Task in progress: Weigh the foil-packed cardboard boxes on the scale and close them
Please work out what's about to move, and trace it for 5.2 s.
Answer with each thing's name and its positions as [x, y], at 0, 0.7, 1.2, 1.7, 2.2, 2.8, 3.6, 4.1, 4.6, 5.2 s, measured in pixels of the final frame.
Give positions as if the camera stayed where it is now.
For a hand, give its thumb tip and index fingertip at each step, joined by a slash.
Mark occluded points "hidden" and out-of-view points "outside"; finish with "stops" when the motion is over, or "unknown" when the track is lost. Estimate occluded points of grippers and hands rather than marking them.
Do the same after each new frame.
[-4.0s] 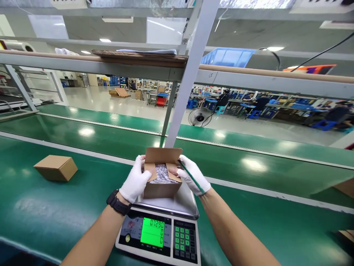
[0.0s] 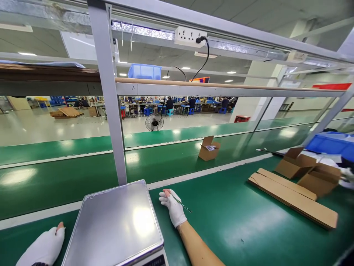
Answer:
small cardboard box: [209, 150] [209, 150] [209, 150] [209, 150] [209, 150] [209, 150] [167, 159] [153, 162] [122, 203] [122, 203]
green pencil: [179, 202] [180, 202] [180, 201] [179, 203] [179, 203] [178, 203] [177, 172] [176, 156] [182, 236] [198, 201]

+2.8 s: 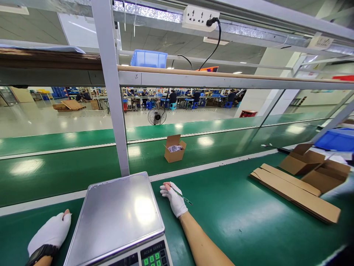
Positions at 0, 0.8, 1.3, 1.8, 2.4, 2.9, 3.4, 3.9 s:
small cardboard box: [175, 151] [160, 154] [155, 154] [125, 193] [125, 193] [122, 191] stops
green pencil: [180, 194] [180, 165] [179, 149] [183, 224] [201, 193] [122, 179] [117, 181] [119, 179]
left hand: [71, 211]/[67, 224] [74, 212]/[71, 229] [72, 215]/[70, 228] [62, 236]/[60, 253] [31, 265]/outside [76, 212]/[87, 210] [75, 215]/[84, 215] [74, 215]/[84, 214]

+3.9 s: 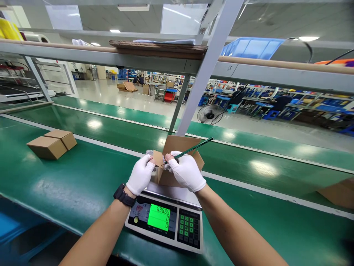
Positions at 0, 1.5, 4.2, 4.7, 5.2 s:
small cardboard box: [177, 163] [177, 172] [31, 157] stops
small cardboard box: [337, 192] [337, 192] [337, 192] [246, 156] [217, 153]
green pencil: [189, 151] [205, 181] [226, 192] [234, 180] [244, 166]
left hand: [155, 160]/[157, 163] [177, 169]/[177, 161] unknown
right hand: [167, 154]/[167, 164] [189, 172]/[187, 165] [216, 180]/[214, 180] [249, 162]/[250, 165] [228, 154]/[228, 161]

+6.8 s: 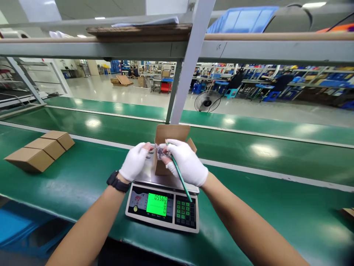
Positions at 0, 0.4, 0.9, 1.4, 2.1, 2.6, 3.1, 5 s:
small cardboard box: [173, 151] [171, 152] [171, 152] [171, 151] [168, 154] [174, 160] [174, 159] [2, 173]
green pencil: [180, 174] [185, 174] [179, 139] [178, 140] [227, 157] [203, 155] [204, 168] hidden
left hand: [150, 143]/[152, 150] [152, 147]/[154, 155] [149, 150]/[155, 152] [149, 150]/[155, 152] [146, 146]/[153, 153] [162, 150]/[164, 145] [170, 163]/[168, 153] [31, 170]/[31, 165]
right hand: [164, 160]/[163, 157] [167, 156]/[162, 154] [157, 146]/[158, 155] [157, 146]/[158, 155] [185, 138]/[179, 137] [183, 147]/[184, 145] [184, 163]/[182, 157] unknown

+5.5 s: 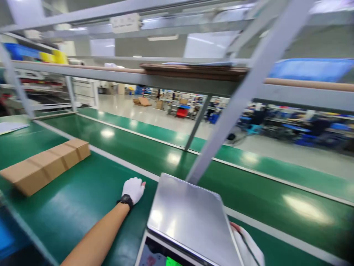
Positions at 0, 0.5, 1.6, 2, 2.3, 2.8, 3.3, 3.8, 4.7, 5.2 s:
green pencil: [247, 245] [246, 253] [245, 255] [245, 254] [244, 254] [245, 255] [245, 255] [245, 256] [245, 256] [251, 240]
right hand: [235, 222]/[231, 225] [235, 230]/[228, 228] [233, 231]/[225, 227] [233, 230]/[225, 227] [233, 230]/[225, 227] [234, 231]/[226, 228] [232, 230]/[225, 227] [233, 231]/[226, 228] [233, 230]/[225, 228] [241, 222]/[235, 219]

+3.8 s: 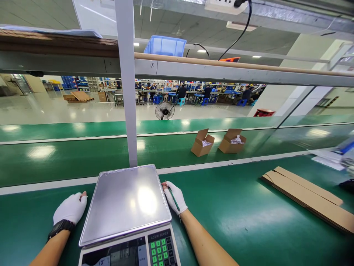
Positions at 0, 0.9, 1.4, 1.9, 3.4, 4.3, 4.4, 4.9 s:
small cardboard box: [202, 144] [202, 144] [202, 144] [174, 145] [135, 183] [133, 180] stops
green pencil: [173, 197] [173, 197] [176, 184] hidden [212, 188] [131, 169] stops
left hand: [86, 193]/[84, 203] [87, 193]/[84, 204] [87, 195]/[83, 207] [87, 192]/[84, 206] [59, 222]/[65, 230] [96, 193]/[109, 191] stops
right hand: [164, 186]/[162, 187] [164, 186]/[162, 186] [169, 176]/[168, 175] [180, 145]/[181, 147] [189, 187]/[184, 197] [102, 190]/[110, 199] [103, 190]/[110, 200] [104, 187]/[112, 197]

